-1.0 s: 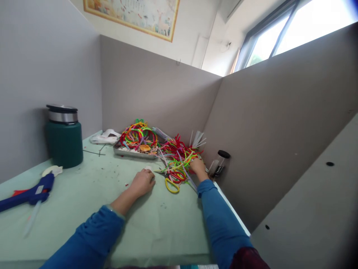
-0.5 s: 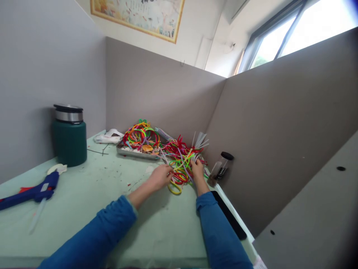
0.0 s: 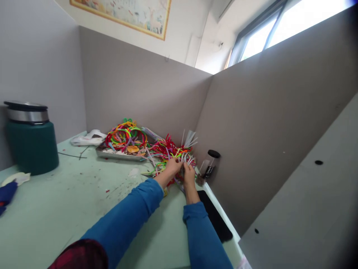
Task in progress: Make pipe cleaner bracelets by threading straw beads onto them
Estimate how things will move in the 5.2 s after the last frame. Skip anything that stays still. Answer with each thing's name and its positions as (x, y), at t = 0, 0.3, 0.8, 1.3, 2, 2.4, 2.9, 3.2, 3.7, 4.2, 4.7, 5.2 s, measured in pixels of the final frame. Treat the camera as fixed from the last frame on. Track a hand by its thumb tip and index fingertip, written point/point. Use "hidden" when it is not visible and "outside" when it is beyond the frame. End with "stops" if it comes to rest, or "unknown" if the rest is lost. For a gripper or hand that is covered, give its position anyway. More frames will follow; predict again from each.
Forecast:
thin white hoop: hidden hidden hidden hidden hidden hidden hidden hidden hidden hidden (178, 160) (179, 151)
left hand: (182, 163)/(183, 164) (183, 164)/(183, 163) (185, 164)/(184, 162) (182, 165)/(181, 164) (183, 164)/(180, 164) (182, 166)/(180, 166) (182, 167)/(181, 167) (182, 167)/(181, 167) (183, 168)/(183, 169) (181, 165)/(180, 167) (182, 163)/(181, 164) (184, 153)/(181, 156)

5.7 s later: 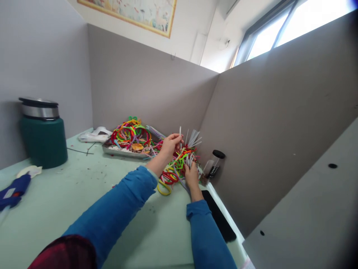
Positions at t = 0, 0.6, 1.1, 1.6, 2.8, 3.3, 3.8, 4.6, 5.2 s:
red and yellow scissors: (164, 184) (164, 184) (155, 181) (156, 181) (144, 178) (98, 145) (88, 153) stops
thin white hoop: (180, 134) (136, 149) (128, 174) (124, 173) (110, 175) (110, 175) (110, 175) (126, 163) (104, 180)
pale lilac pipe cleaner: (156, 158) (156, 158) (156, 158) (156, 158) hidden (164, 155) (162, 157) (160, 160) (159, 158)
left hand: (184, 136)/(183, 136) (145, 152)/(145, 156) (136, 177)/(137, 180) (130, 182)/(132, 183) (144, 168)/(144, 181) (103, 145)/(104, 152) (130, 157)/(128, 154) (135, 169)/(136, 170) (123, 151)/(121, 157)
right hand: (186, 165)/(187, 162) (178, 163)/(176, 161) (162, 177)/(164, 174) (163, 181)/(163, 179) unknown

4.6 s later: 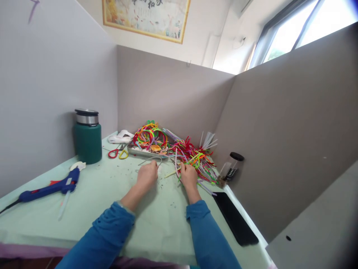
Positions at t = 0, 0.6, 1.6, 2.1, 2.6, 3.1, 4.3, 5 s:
thin white hoop: (157, 161) (148, 172) (157, 162) (156, 166) (156, 168) (152, 168) (154, 167) (158, 168)
pale lilac pipe cleaner: (176, 161) (176, 159) (176, 160) (175, 160) (178, 159) (164, 160) (168, 157) (172, 150)
yellow-green pipe cleaner: (182, 167) (183, 165) (185, 164) (183, 166) (182, 167) (189, 162) stops
left hand: (156, 168)/(156, 168) (147, 151)/(145, 156) (162, 178)/(165, 177) (158, 171)/(160, 170) (162, 177)/(163, 177) (169, 177)/(166, 182) (165, 178)/(166, 181) (159, 171)/(162, 171)
right hand: (182, 163)/(181, 169) (166, 169)/(165, 174) (165, 170)/(164, 177) (175, 173)/(177, 174) (180, 169)/(178, 171) (164, 171)/(166, 173) (162, 173)/(165, 176) (169, 171)/(169, 173)

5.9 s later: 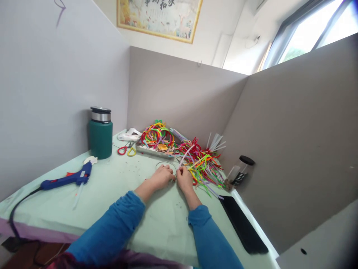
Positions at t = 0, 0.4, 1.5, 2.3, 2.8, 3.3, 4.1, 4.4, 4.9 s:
thin white hoop: (166, 167) (165, 164) (158, 192) (124, 159) (124, 158) (159, 193) (160, 194) stops
pale lilac pipe cleaner: (185, 155) (179, 154) (181, 158) (178, 158) (178, 158) (180, 158) (175, 158) (175, 158) (170, 154)
left hand: (169, 180)/(172, 182) (175, 176)/(173, 179) (167, 171)/(169, 172) (142, 142)/(144, 142) (142, 142)/(143, 142) (169, 170)/(169, 172) (169, 175)/(170, 176) (171, 175)/(170, 179) (173, 175)/(170, 179)
right hand: (179, 171)/(177, 172) (179, 171)/(178, 172) (175, 167)/(176, 171) (155, 180)/(155, 183) (159, 168)/(156, 169) (176, 169)/(177, 173) (173, 167)/(174, 172) stops

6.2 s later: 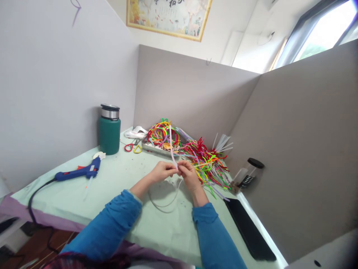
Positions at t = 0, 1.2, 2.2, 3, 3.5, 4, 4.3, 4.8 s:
thin white hoop: (164, 195) (167, 185) (165, 184) (164, 185) (164, 185) (164, 188) stops
pale lilac pipe cleaner: (172, 148) (175, 160) (172, 165) (175, 166) (181, 162) (197, 169) (193, 161) (196, 166)
left hand: (178, 171)/(177, 176) (175, 163)/(173, 162) (173, 161)/(171, 168) (170, 162)/(170, 165) (170, 158)/(167, 164) (171, 164)/(168, 169) (173, 166)/(168, 172) (172, 165)/(170, 168)

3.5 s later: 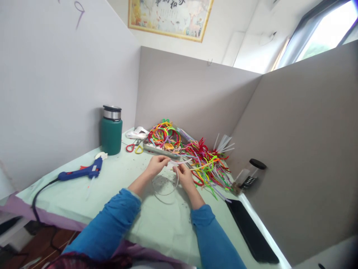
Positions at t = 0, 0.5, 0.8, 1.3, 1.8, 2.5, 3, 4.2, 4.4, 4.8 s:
pale lilac pipe cleaner: (182, 162) (199, 169) (194, 162) (197, 166) (197, 169) (200, 169) (201, 172) (186, 172) (168, 165) (160, 146)
left hand: (171, 159)/(169, 164) (173, 164)/(170, 169) (174, 166)/(169, 172) (174, 165)/(171, 168) (173, 165)/(170, 167) (174, 164)/(173, 166) (173, 164)/(172, 168) (175, 167)/(173, 169) stops

